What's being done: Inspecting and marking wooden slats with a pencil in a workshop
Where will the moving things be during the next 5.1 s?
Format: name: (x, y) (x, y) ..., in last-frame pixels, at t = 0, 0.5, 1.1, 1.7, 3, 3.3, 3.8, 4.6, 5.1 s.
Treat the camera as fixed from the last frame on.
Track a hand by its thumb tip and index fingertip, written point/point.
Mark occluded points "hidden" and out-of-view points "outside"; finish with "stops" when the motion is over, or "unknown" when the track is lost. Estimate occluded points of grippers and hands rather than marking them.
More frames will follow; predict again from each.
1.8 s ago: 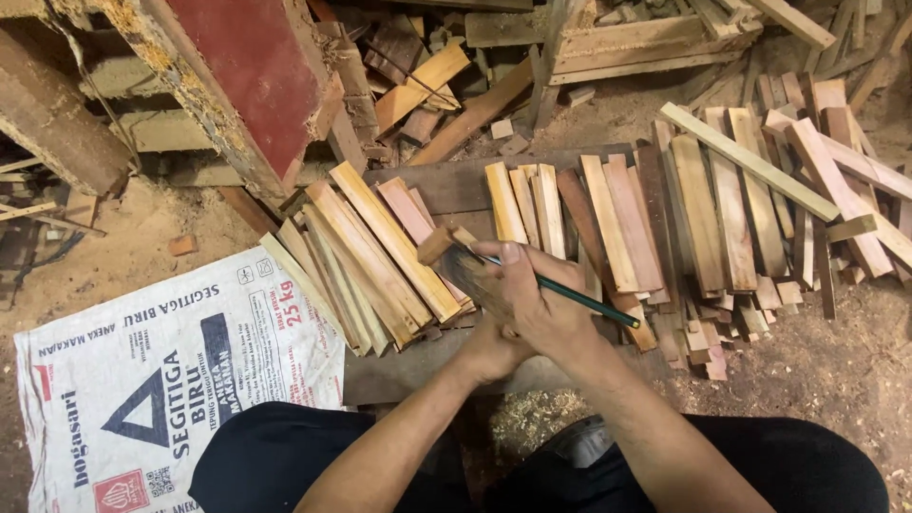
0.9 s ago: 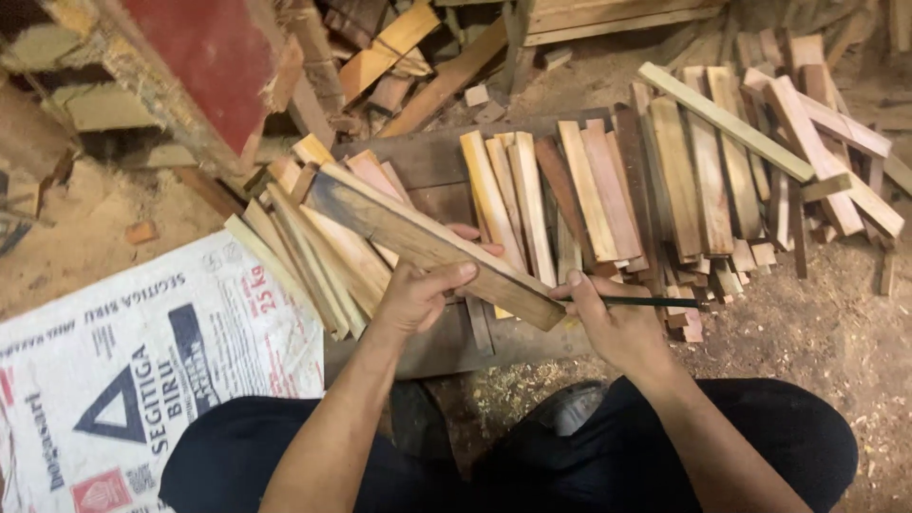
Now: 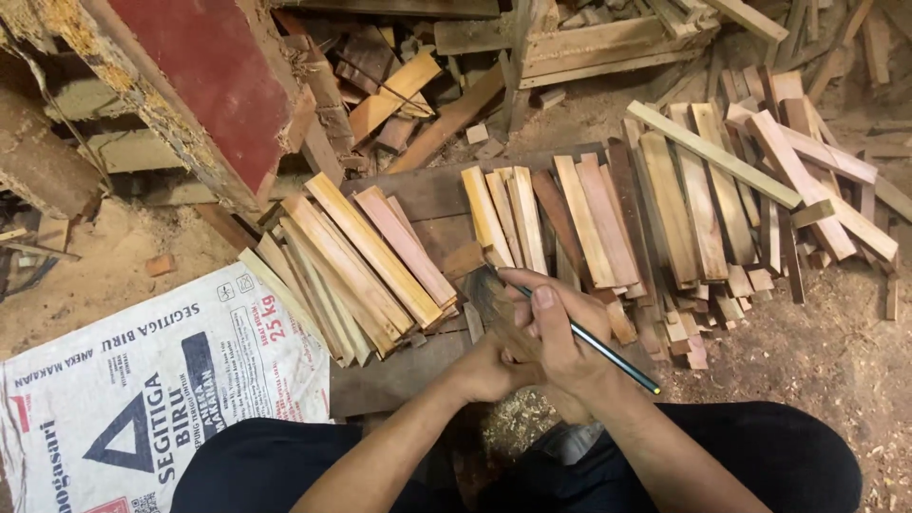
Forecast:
dark green pencil: (579, 331) (600, 320) (619, 327) (618, 334) (439, 277) (416, 266) (458, 299) (571, 269) (568, 312)
dark-stained wooden template with end block: (506, 325) (509, 313) (413, 257) (417, 256) (346, 253) (349, 258) (398, 236) (498, 222) (504, 218)
pale wooden slat: (522, 322) (526, 299) (431, 240) (437, 245) (334, 224) (333, 221) (350, 237) stops
yellow-edged wooden slat: (489, 228) (489, 228) (489, 228) (489, 228) (489, 228) (489, 228) (489, 228) (494, 247) (474, 257)
left hand: (537, 376)/(547, 351) (528, 360)/(535, 344) (450, 277)/(449, 245) (449, 276)/(452, 247) (354, 263)/(350, 261) (346, 267)/(344, 266) (403, 257)/(397, 251) (466, 265)/(456, 258) (480, 280)/(472, 255)
right hand: (544, 286)/(508, 274) (551, 270)/(519, 268) (570, 303)/(548, 310) (579, 278)/(557, 275) (412, 264)/(414, 264) (399, 257)/(398, 249) (404, 306)/(425, 269) (505, 284)/(527, 284) (523, 296)/(552, 264)

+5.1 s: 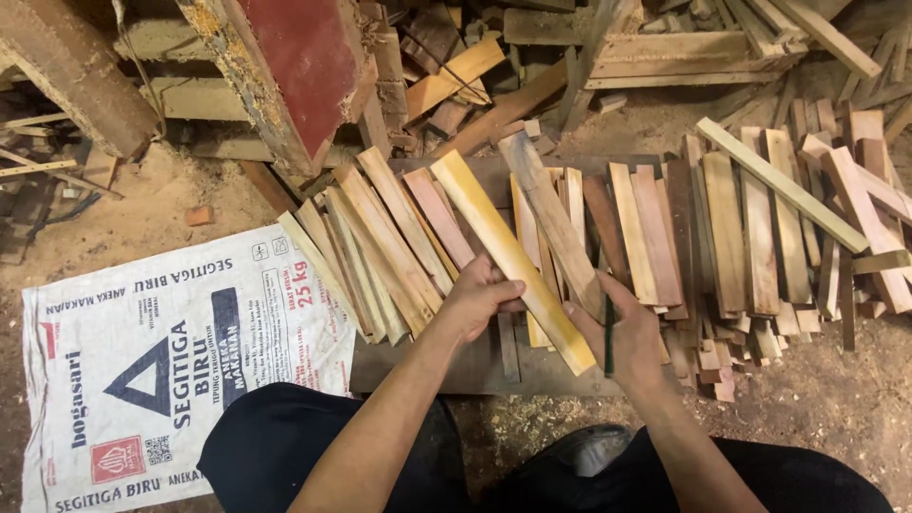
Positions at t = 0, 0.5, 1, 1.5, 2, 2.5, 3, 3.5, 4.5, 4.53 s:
dark green pencil: (608, 331) (565, 349) (565, 352) (561, 350) (568, 346) (565, 355) (619, 286) (625, 312) (660, 360) (647, 363)
dark-stained wooden template with end block: (553, 228) (502, 260) (498, 261) (500, 259) (464, 240) (460, 237) (536, 302) (517, 282) (470, 241) (480, 251)
yellow-edged wooden slat: (513, 262) (514, 242) (509, 242) (510, 239) (475, 219) (472, 219) (553, 292) (531, 265) (485, 232) (494, 239)
left hand: (519, 287)/(512, 260) (544, 308)/(536, 276) (536, 303)/(537, 265) (546, 302)/(537, 262) (508, 268)/(496, 227) (505, 272)/(493, 228) (550, 352)/(552, 324) (545, 331)/(543, 300) (514, 275)/(505, 240) (522, 288)/(515, 254)
right hand: (564, 309)/(596, 280) (536, 323)/(554, 296) (540, 333)/(560, 296) (535, 321)/(556, 297) (537, 321)/(557, 300) (533, 330)/(552, 308) (604, 230)/(553, 214) (582, 252)/(545, 251) (619, 306)/(593, 291) (611, 302)/(586, 287)

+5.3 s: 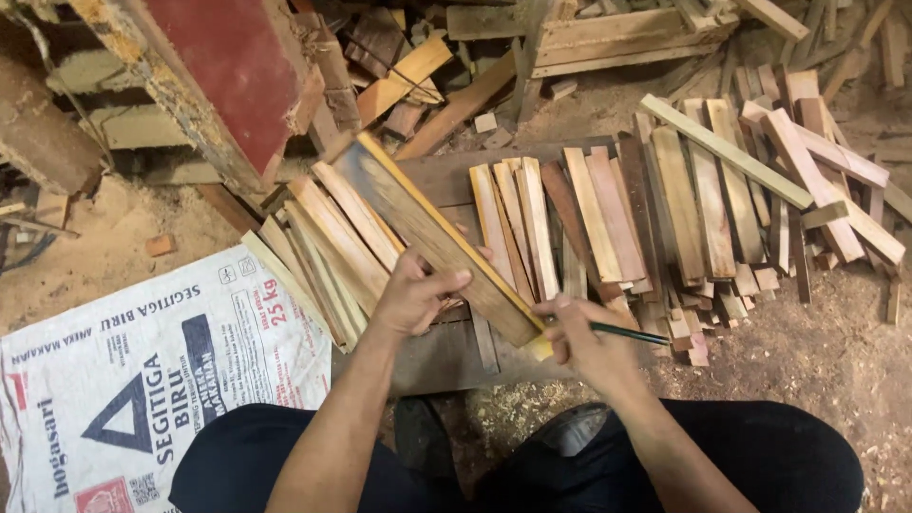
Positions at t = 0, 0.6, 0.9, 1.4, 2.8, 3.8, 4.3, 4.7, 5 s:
dark green pencil: (606, 328) (557, 316) (612, 334) (598, 333) (443, 272) (522, 282) (510, 314) (539, 284) (542, 298)
dark-stained wooden template with end block: (435, 244) (422, 196) (405, 194) (416, 201) (337, 250) (494, 209) (490, 241) (522, 215) (527, 191)
yellow-edged wooden slat: (452, 232) (443, 192) (426, 194) (439, 204) (372, 240) stops
left hand: (473, 280)/(466, 235) (496, 270)/(496, 246) (466, 247)/(465, 234) (477, 261)/(476, 249) (344, 272)/(347, 271) (487, 277)/(489, 245) (497, 291)/(496, 274) (498, 295)/(491, 263) (509, 271)/(504, 227)
right hand: (561, 301)/(540, 309) (514, 302)/(515, 289) (558, 312)/(538, 302) (551, 297)/(547, 289) (423, 270)/(423, 260) (501, 259)/(508, 250) (511, 304)/(516, 279) (515, 289)/(530, 270) (540, 249)/(541, 256)

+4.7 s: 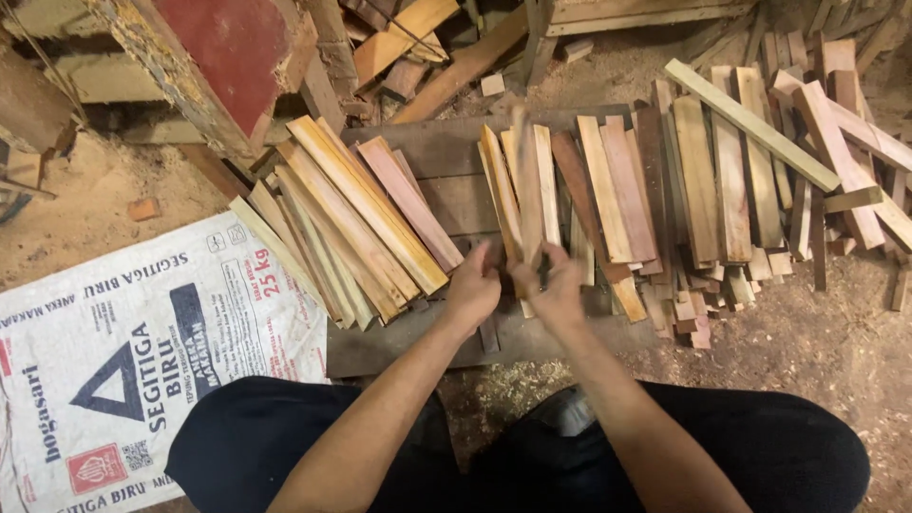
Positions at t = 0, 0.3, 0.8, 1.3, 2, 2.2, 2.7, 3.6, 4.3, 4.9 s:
dark green pencil: (543, 268) (546, 285) (553, 318) (568, 299) (539, 322) (537, 323) (591, 310) (604, 273) (603, 336) (587, 261)
dark-stained wooden template with end block: (529, 192) (540, 170) (508, 195) (537, 186) (457, 251) (457, 249) (402, 227) (516, 266) (458, 238) (513, 287)
yellow-edged wooden slat: (504, 211) (506, 235) (487, 281) (482, 241) (474, 229) (472, 227) (422, 208) (536, 251) (472, 224) (537, 283)
left hand: (499, 279)/(492, 244) (515, 260)/(512, 210) (466, 252)/(488, 211) (507, 275)/(503, 244) (501, 285)/(509, 244) (500, 281)/(505, 241) (425, 232)/(415, 191) (551, 352)/(551, 318) (508, 306)/(499, 276) (548, 359)/(543, 336)
right hand: (517, 273)/(534, 253) (552, 238)/(551, 243) (519, 296)/(531, 273) (521, 279)/(551, 265) (515, 316)/(537, 282) (517, 315)/(539, 283) (542, 296)/(529, 275) (596, 232)/(551, 203) (569, 297)/(540, 302) (555, 207)/(521, 190)

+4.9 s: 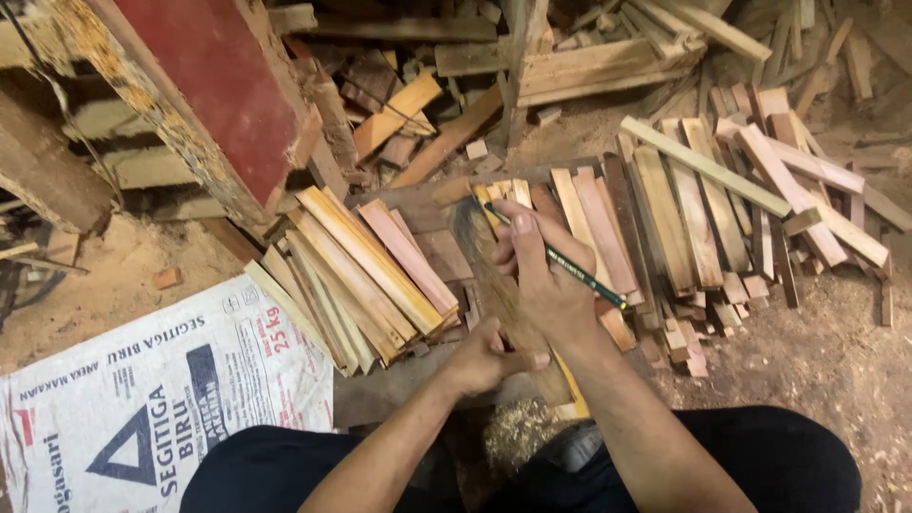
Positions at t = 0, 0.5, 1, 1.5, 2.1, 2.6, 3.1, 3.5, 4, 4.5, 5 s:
dark green pencil: (557, 258) (599, 332) (582, 315) (544, 342) (457, 255) (472, 265) (531, 313) (510, 313) (516, 298) (574, 278) (540, 308)
dark-stained wooden template with end block: (506, 302) (384, 226) (414, 238) (452, 283) (357, 262) (393, 241) (497, 258) (475, 268) (471, 267) (523, 202) (521, 221)
yellow-edged wooden slat: (527, 296) (408, 219) (437, 232) (481, 293) (408, 240) (391, 232) stops
yellow-edged wooden slat: (493, 243) (493, 243) (493, 243) (493, 243) (493, 243) (493, 243) (493, 243) (493, 243) (499, 238) (488, 240) (448, 259)
left hand: (542, 365)/(536, 347) (453, 264)/(445, 233) (464, 282)/(453, 257) (489, 302)/(469, 278) (366, 245)/(360, 254) (398, 242)/(392, 232) (481, 273)/(475, 265) (478, 280)/(473, 272) (478, 283)/(474, 276) (484, 268)/(472, 265) (496, 291)/(479, 273)
right hand: (526, 215)/(500, 205) (566, 307)/(541, 319) (556, 281)/(538, 273) (505, 322)/(497, 320) (435, 249)/(430, 244) (442, 251)/(436, 246) (520, 310)/(535, 291) (508, 312)/(515, 295) (512, 305)/(515, 298) (524, 294)/(534, 290) (531, 305)/(541, 293)

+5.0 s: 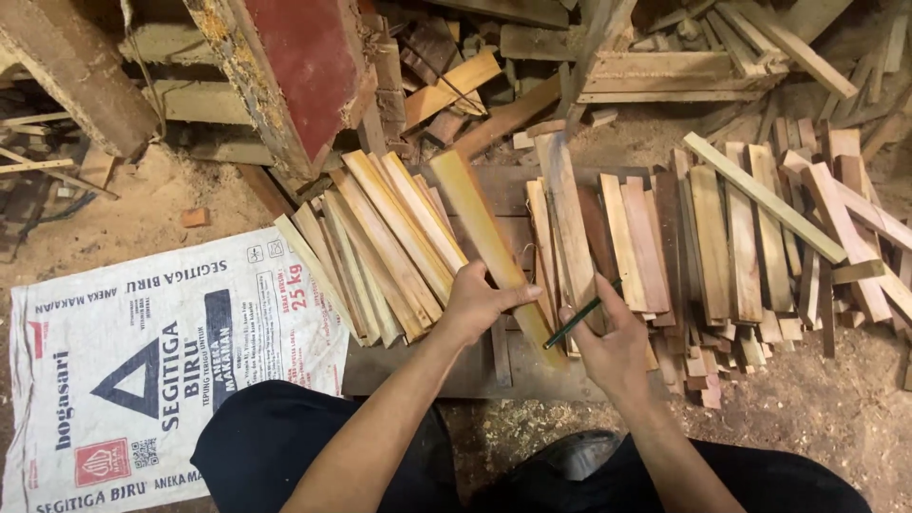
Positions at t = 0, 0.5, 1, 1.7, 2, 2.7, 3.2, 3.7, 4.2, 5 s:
dark green pencil: (576, 319) (555, 329) (550, 334) (573, 327) (708, 311) (633, 354) (615, 350) (627, 337) (658, 329) (629, 334)
dark-stained wooden template with end block: (569, 228) (514, 255) (501, 262) (464, 241) (446, 239) (534, 308) (494, 272) (458, 244) (424, 225) (479, 254)
yellow-edged wooden slat: (496, 256) (517, 263) (514, 245) (482, 231) (476, 236) (553, 285) (517, 261) (477, 231) (451, 218) (494, 239)
left hand: (535, 295)/(517, 274) (542, 321)/(543, 286) (542, 312)/(549, 281) (495, 259)/(492, 233) (463, 250)/(466, 223) (565, 351)/(567, 319) (547, 333)/(544, 313) (510, 277)/(507, 242) (468, 245)/(462, 212) (531, 295)/(523, 267)
right hand: (567, 315)/(579, 304) (534, 327)/(560, 289) (535, 338)/(553, 299) (550, 322)/(573, 299) (691, 289)/(662, 270) (602, 334)/(592, 303) (580, 316)/(560, 311) (585, 311)/(566, 303) (614, 299)/(595, 298) (590, 306)/(567, 304)

